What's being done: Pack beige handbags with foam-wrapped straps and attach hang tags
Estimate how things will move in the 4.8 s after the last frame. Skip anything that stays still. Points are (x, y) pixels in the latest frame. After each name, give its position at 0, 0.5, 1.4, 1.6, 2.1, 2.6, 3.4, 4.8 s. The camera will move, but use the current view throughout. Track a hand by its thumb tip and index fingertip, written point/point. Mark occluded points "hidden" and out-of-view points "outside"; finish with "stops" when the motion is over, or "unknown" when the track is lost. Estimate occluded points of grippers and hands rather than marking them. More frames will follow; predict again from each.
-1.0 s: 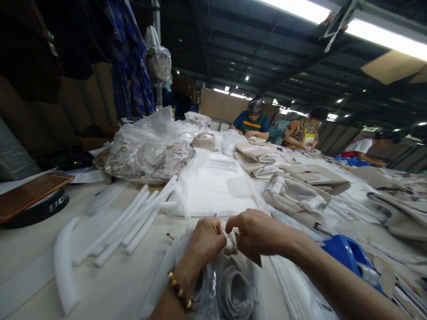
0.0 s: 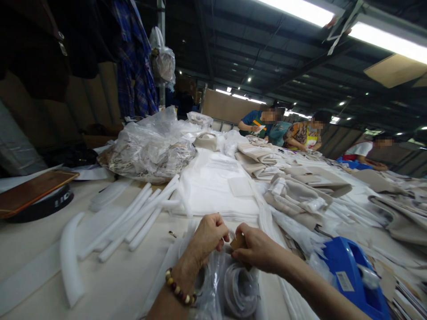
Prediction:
brown cardboard hang tag: (239, 243) (241, 262) (239, 242) (236, 236) (232, 230) (229, 247) (243, 290) hidden
left hand: (226, 234)/(227, 233) (230, 237)/(228, 243) (236, 257)/(241, 265) (236, 258)/(246, 249) (244, 251)/(252, 233) (226, 247)/(236, 240) (244, 277)/(251, 279) (214, 209)/(217, 201)
right hand: (241, 257)/(239, 241) (240, 263)/(238, 259) (237, 248)/(243, 245) (234, 241)/(240, 238) (234, 234)/(234, 233) (244, 230)/(243, 234) (239, 257)/(232, 263) unknown

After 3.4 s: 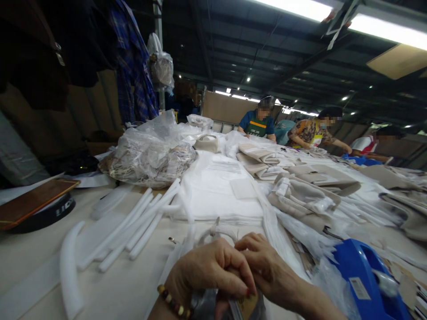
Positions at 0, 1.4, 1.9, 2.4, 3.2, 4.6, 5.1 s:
beige handbag with wrapped straps: (217, 307) hidden hidden outside hidden hidden outside
curved white foam tube: (68, 268) (68, 268) (64, 282) outside outside outside outside
left hand: (247, 290)/(255, 292) (214, 215)/(217, 206) (78, 251)/(55, 249) outside unknown

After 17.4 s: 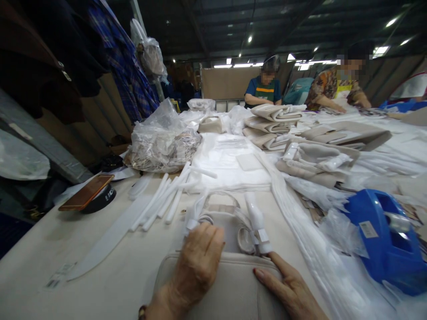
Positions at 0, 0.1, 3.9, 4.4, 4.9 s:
beige handbag with wrapped straps: (230, 286) (233, 286) (236, 224) stops
left hand: (216, 243)/(222, 231) (224, 248)/(233, 242) unknown
right hand: (256, 268)/(252, 264) (257, 268)/(250, 261) outside/(419, 307) (321, 231)/(323, 223) outside

